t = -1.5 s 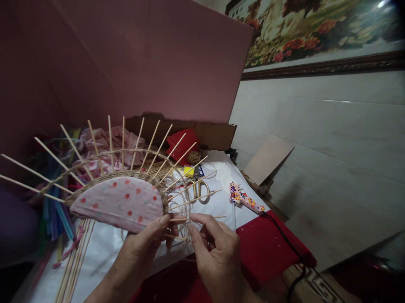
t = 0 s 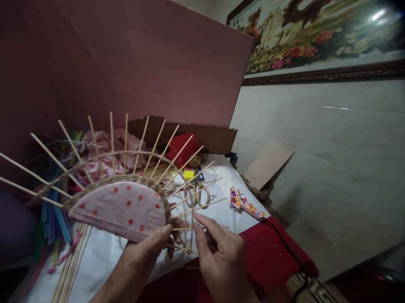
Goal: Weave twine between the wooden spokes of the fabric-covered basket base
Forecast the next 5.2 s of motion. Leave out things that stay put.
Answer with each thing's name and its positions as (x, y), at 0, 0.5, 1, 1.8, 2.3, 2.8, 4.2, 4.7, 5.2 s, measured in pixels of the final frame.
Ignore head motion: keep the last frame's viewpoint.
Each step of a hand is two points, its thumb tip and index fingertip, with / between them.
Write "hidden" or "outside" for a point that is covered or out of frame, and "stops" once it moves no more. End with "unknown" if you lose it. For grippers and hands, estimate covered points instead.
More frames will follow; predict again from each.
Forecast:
fabric-covered basket base with wooden spokes and twine: (119, 205) (124, 204) (126, 202) (127, 203) (127, 202) (128, 202) (124, 205) stops
floral-patterned hot glue gun: (243, 202) (243, 202) (243, 202) (243, 202) (240, 199) (243, 196) (228, 221) stops
left hand: (170, 226)/(180, 225) (169, 223)/(182, 219) (167, 222)/(183, 213) (168, 223)/(181, 220) unknown
right hand: (199, 227)/(193, 216) (198, 232)/(193, 218) (195, 233)/(192, 216) (256, 194)/(252, 191) (242, 206)/(239, 198) (246, 206)/(244, 197) (228, 220)/(217, 241) (226, 222)/(214, 240) (225, 227)/(215, 252)

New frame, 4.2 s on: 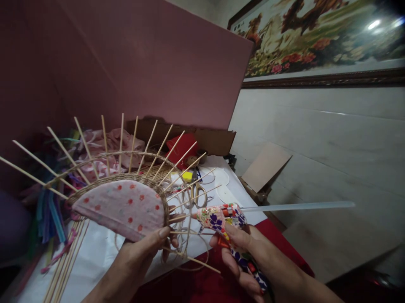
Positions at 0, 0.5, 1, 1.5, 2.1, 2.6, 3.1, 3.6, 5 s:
floral-patterned hot glue gun: (225, 221) (225, 222) (225, 223) (226, 224) (225, 226) (230, 226) (230, 219) (228, 219) (220, 232)
left hand: (168, 225)/(177, 238) (168, 224)/(178, 232) (166, 223)/(179, 218) (167, 223)/(178, 222) (167, 223)/(177, 235) (166, 220)/(177, 214) (169, 225)/(181, 220) (169, 225)/(183, 216) (167, 223)/(179, 214)
right hand: (225, 221)/(214, 242) (223, 223)/(211, 241) (222, 228)/(212, 253) (223, 229)/(228, 271) (219, 233)/(226, 272) (224, 234)/(230, 270) (214, 226)/(199, 221) (212, 227)/(196, 227) (206, 244)/(205, 280)

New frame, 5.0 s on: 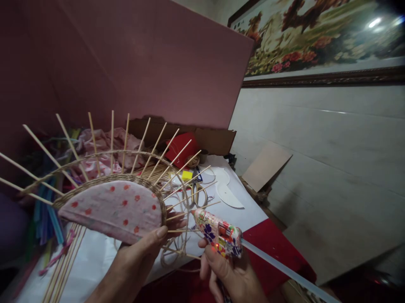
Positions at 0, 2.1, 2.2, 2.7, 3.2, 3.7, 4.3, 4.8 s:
fabric-covered basket base with wooden spokes and twine: (114, 205) (123, 206) (124, 206) (124, 207) (122, 207) (119, 208) (119, 209) (114, 212)
floral-patterned hot glue gun: (220, 234) hidden (217, 280) (206, 279) (203, 292) (203, 282) (252, 241) (242, 229)
left hand: (166, 224)/(178, 215) (166, 227)/(177, 217) (166, 229)/(179, 218) (170, 234)/(181, 221) (166, 232)/(182, 222) (166, 234)/(180, 223) (170, 234)/(183, 221) (172, 234)/(182, 220)

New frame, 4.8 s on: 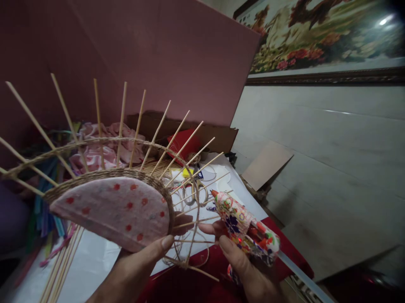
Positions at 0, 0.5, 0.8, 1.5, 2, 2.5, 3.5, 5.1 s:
fabric-covered basket base with wooden spokes and twine: (115, 207) (118, 206) (125, 202) (127, 201) (125, 202) (123, 201) stops
floral-patterned hot glue gun: (244, 227) (276, 224) (277, 223) (243, 216) (246, 218) (240, 232) (235, 231) (235, 232)
left hand: (172, 230)/(183, 217) (170, 230)/(182, 220) (164, 228)/(177, 214) (165, 232)/(182, 213) (165, 230)/(182, 210) stops
right hand: (222, 235)/(213, 226) (247, 223)/(237, 217) (246, 222)/(237, 215) (224, 223)/(208, 222) (220, 228)/(208, 222) (225, 245)/(218, 254) (224, 249)/(209, 250) (221, 249)/(208, 241)

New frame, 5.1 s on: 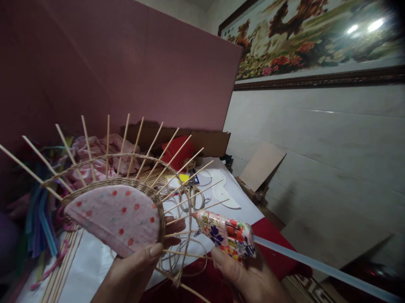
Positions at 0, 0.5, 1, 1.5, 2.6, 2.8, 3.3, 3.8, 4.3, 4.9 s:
fabric-covered basket base with wooden spokes and twine: (116, 214) (116, 214) (116, 213) (118, 214) (107, 213) (108, 216) stops
floral-patterned hot glue gun: (227, 234) (228, 234) (226, 233) (252, 222) (235, 207) stops
left hand: (159, 239)/(175, 216) (158, 239)/(172, 215) (161, 237)/(173, 214) (159, 236)/(172, 216) (157, 232)/(169, 219) (162, 235)/(172, 215) (164, 233)/(173, 215) (162, 231)/(170, 213) stops
right hand: (215, 252)/(203, 246) (219, 256)/(205, 245) (217, 250)/(204, 232) (236, 234)/(222, 235) (211, 221)/(205, 223) (192, 219)/(192, 223) (191, 216)/(189, 220) (192, 216)/(188, 221) (192, 214)/(188, 221) (191, 213)/(188, 218)

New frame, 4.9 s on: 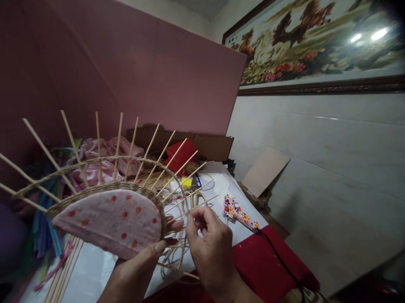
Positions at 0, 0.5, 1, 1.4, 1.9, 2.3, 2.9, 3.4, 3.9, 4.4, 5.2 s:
fabric-covered basket base with wooden spokes and twine: (113, 218) (113, 218) (105, 215) (113, 214) (116, 217) (117, 216) (118, 216) (119, 216) (118, 218) stops
left hand: (164, 237)/(176, 220) (165, 235)/(176, 217) (156, 227)/(167, 213) (156, 227)/(168, 220) (159, 230)/(170, 218) (158, 231)/(170, 221) (159, 231)/(170, 224) (158, 231)/(171, 223) (158, 231)/(173, 222) (159, 231)/(172, 222) (164, 233)/(176, 222)
right hand: (194, 218)/(191, 222) (194, 216)/(191, 222) (182, 204)/(181, 209) (179, 206)/(181, 217) (179, 210)/(180, 220) (181, 210)/(181, 219) (182, 209)/(181, 219) (184, 210)/(181, 223) (183, 213)/(178, 213) (187, 218)/(180, 210) (190, 208)/(184, 207)

